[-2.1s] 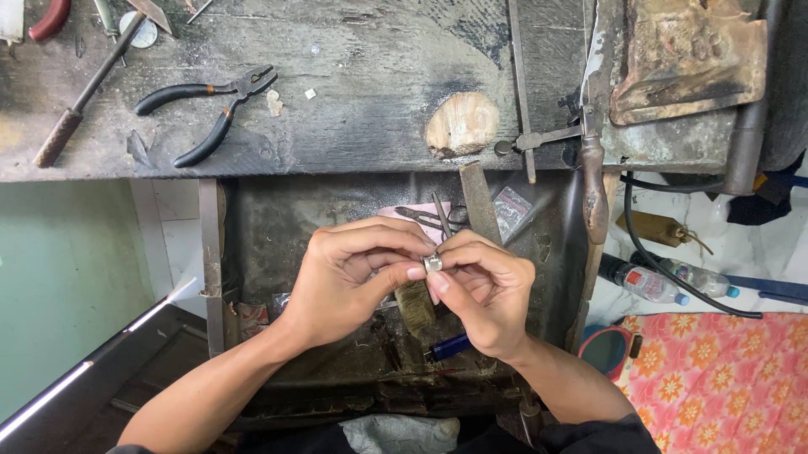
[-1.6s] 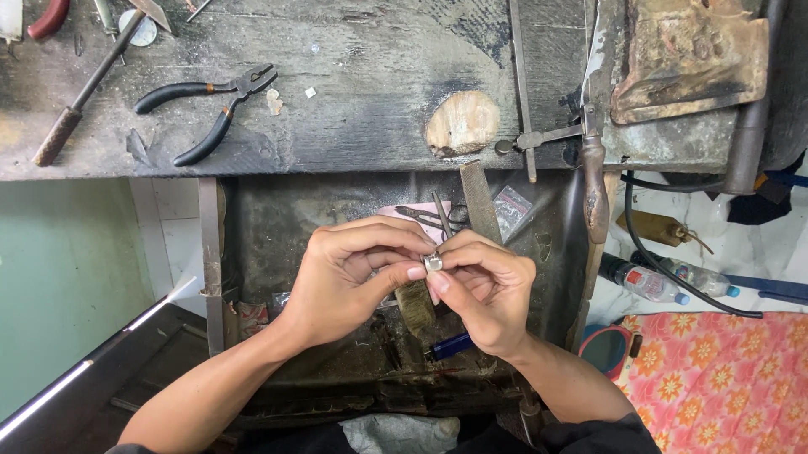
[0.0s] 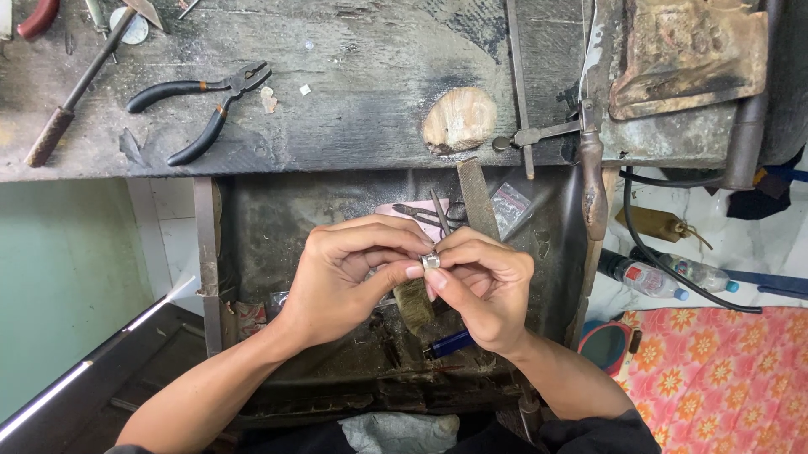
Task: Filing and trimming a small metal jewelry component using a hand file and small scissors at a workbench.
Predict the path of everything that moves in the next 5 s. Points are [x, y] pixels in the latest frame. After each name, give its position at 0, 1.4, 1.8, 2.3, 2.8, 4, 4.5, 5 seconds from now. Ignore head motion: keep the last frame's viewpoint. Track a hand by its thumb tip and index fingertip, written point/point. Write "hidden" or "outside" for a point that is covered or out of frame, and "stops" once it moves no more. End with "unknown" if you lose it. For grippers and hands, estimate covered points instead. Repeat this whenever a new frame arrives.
silver ring: [431, 261] [425, 245] [424, 241] [425, 249] [423, 246] [391, 199] [332, 130] [332, 130]
long flat hand file: [478, 207] [478, 207] [478, 207] [478, 207] [478, 207] [478, 207] [478, 207] [505, 269]
small thin metal wire piece: hidden hidden hidden hidden [408, 235] [441, 240] [455, 253] [490, 163]
left hand: [424, 266]/[425, 249] [419, 261]/[425, 234] [419, 258]/[424, 231] [419, 263]/[424, 236] [419, 260]/[421, 233] [385, 221]/[389, 191] [466, 269]/[470, 255] [465, 173]/[487, 160]
right hand: [430, 272]/[431, 274] [428, 262]/[423, 256] [426, 261]/[425, 253] [424, 267]/[426, 261] [424, 261]/[425, 256] [452, 243]/[447, 244] [468, 250]/[457, 240] [491, 317]/[540, 267]

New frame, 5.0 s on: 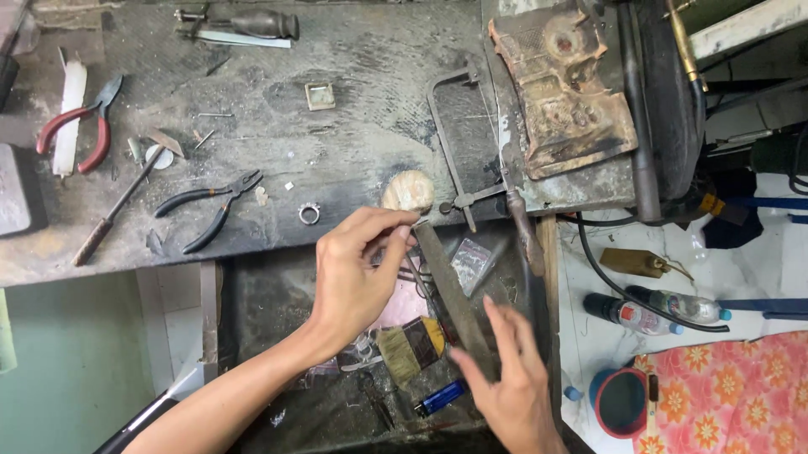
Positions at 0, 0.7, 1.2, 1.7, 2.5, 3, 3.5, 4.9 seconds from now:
long flat hand file: [457, 306] [471, 273] [450, 253] [449, 251] [437, 186] [446, 192] [456, 270] [421, 144]
small thin metal wire piece: [420, 222] [426, 201] [426, 196] stops
left hand: [404, 231]/[418, 220] [423, 200]/[421, 203] [424, 193]/[417, 193] [421, 192]/[414, 191] [421, 189]/[412, 191] [421, 187]/[412, 190] [422, 192]/[414, 192] [414, 196]/[414, 186]
right hand: [453, 351]/[485, 301] [465, 338]/[482, 309] [455, 321]/[461, 294] [450, 322]/[459, 294] [437, 270]/[446, 236] [453, 276]/[461, 244] [462, 335]/[470, 310] [432, 230]/[433, 206]

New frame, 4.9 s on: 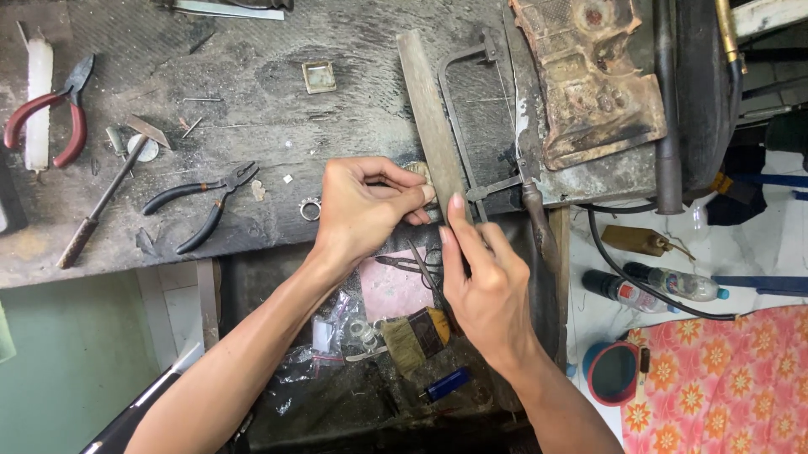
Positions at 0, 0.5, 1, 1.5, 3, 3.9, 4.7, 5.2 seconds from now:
long flat hand file: [437, 141] [470, 270] [439, 154] [471, 256] [442, 168] [478, 264] [463, 288] [462, 252]
small thin metal wire piece: [433, 194] [433, 195] [432, 193] [434, 194] [433, 196] hidden [437, 222] [462, 275]
left hand: [425, 194]/[426, 183] [431, 189]/[424, 188] [430, 187]/[424, 187] [433, 189]/[426, 191] [423, 196]/[426, 185] [426, 200]/[427, 198] [431, 224]/[405, 197] [450, 279]/[431, 245]
right hand: [446, 235]/[448, 208] [478, 337]/[486, 314] [446, 251]/[455, 217] [475, 333]/[487, 310] [457, 262]/[457, 241] [479, 335]/[485, 289] [489, 364]/[482, 323] [485, 329]/[477, 286]

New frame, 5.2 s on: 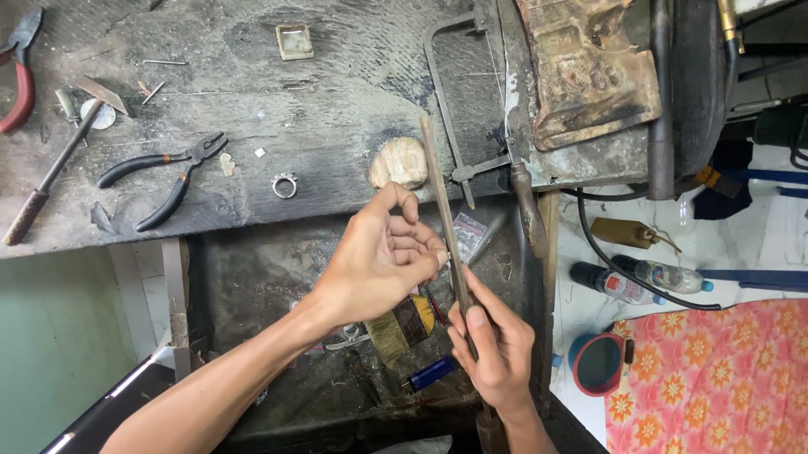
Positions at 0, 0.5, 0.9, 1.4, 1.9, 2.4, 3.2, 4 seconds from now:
silver ring: [284, 187] [284, 187] [284, 187] [284, 187] [284, 187] [284, 187] hidden [387, 294]
long flat hand file: [448, 233] [454, 274] [445, 225] [454, 238] [467, 290] [478, 282] [454, 247] [454, 247]
small thin metal wire piece: [447, 256] [440, 228] [446, 257] [449, 253] [413, 276] [417, 301] [386, 286] [416, 308]
left hand: [435, 260]/[415, 224] [426, 231]/[392, 203] [437, 257]/[407, 229] [436, 252]/[405, 227] [407, 269]/[385, 254] [413, 299]/[387, 270] [296, 193]/[296, 169] [392, 313]/[387, 285]
right hand: [471, 313]/[464, 270] [475, 353]/[469, 309] [470, 311]/[462, 267] [472, 325]/[465, 281] [480, 337]/[500, 315] [478, 331]/[504, 301] [392, 288]/[397, 281] [419, 307]/[415, 300]

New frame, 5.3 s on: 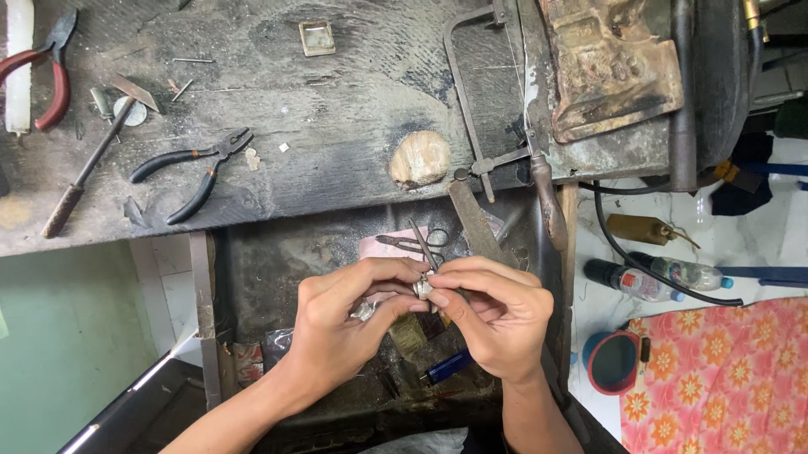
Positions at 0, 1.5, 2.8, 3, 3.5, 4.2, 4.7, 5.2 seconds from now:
silver ring: [423, 288] [414, 273] [416, 275] [416, 274] [416, 274] [415, 276] [418, 279] [420, 285]
left hand: [423, 299]/[416, 280] [413, 280]/[407, 266] [413, 282]/[410, 269] [414, 282]/[409, 268] [414, 281]/[408, 267] [412, 283]/[404, 265] [415, 290]/[409, 275] [419, 302]/[410, 279]

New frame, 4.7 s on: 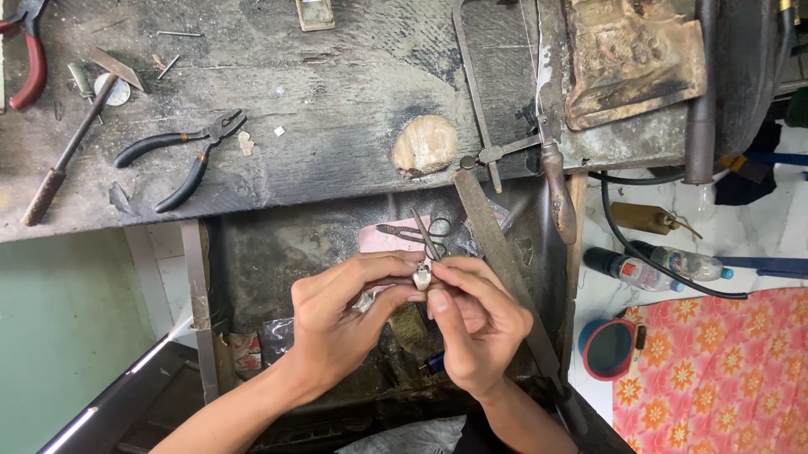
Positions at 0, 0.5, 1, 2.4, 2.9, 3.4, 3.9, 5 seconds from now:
left hand: [419, 289]/[413, 273] [424, 301]/[415, 277] [420, 304]/[414, 286] [415, 297]/[415, 290] [413, 293]/[414, 288] [412, 289]/[415, 283] [413, 289]/[413, 280] [417, 288]/[412, 270]
right hand: [437, 292]/[436, 271] [439, 295]/[441, 282] [440, 303]/[441, 287] [431, 298]/[436, 299] [430, 295]/[434, 292] [430, 296]/[434, 292] [428, 296]/[434, 292] [440, 289]/[438, 280]

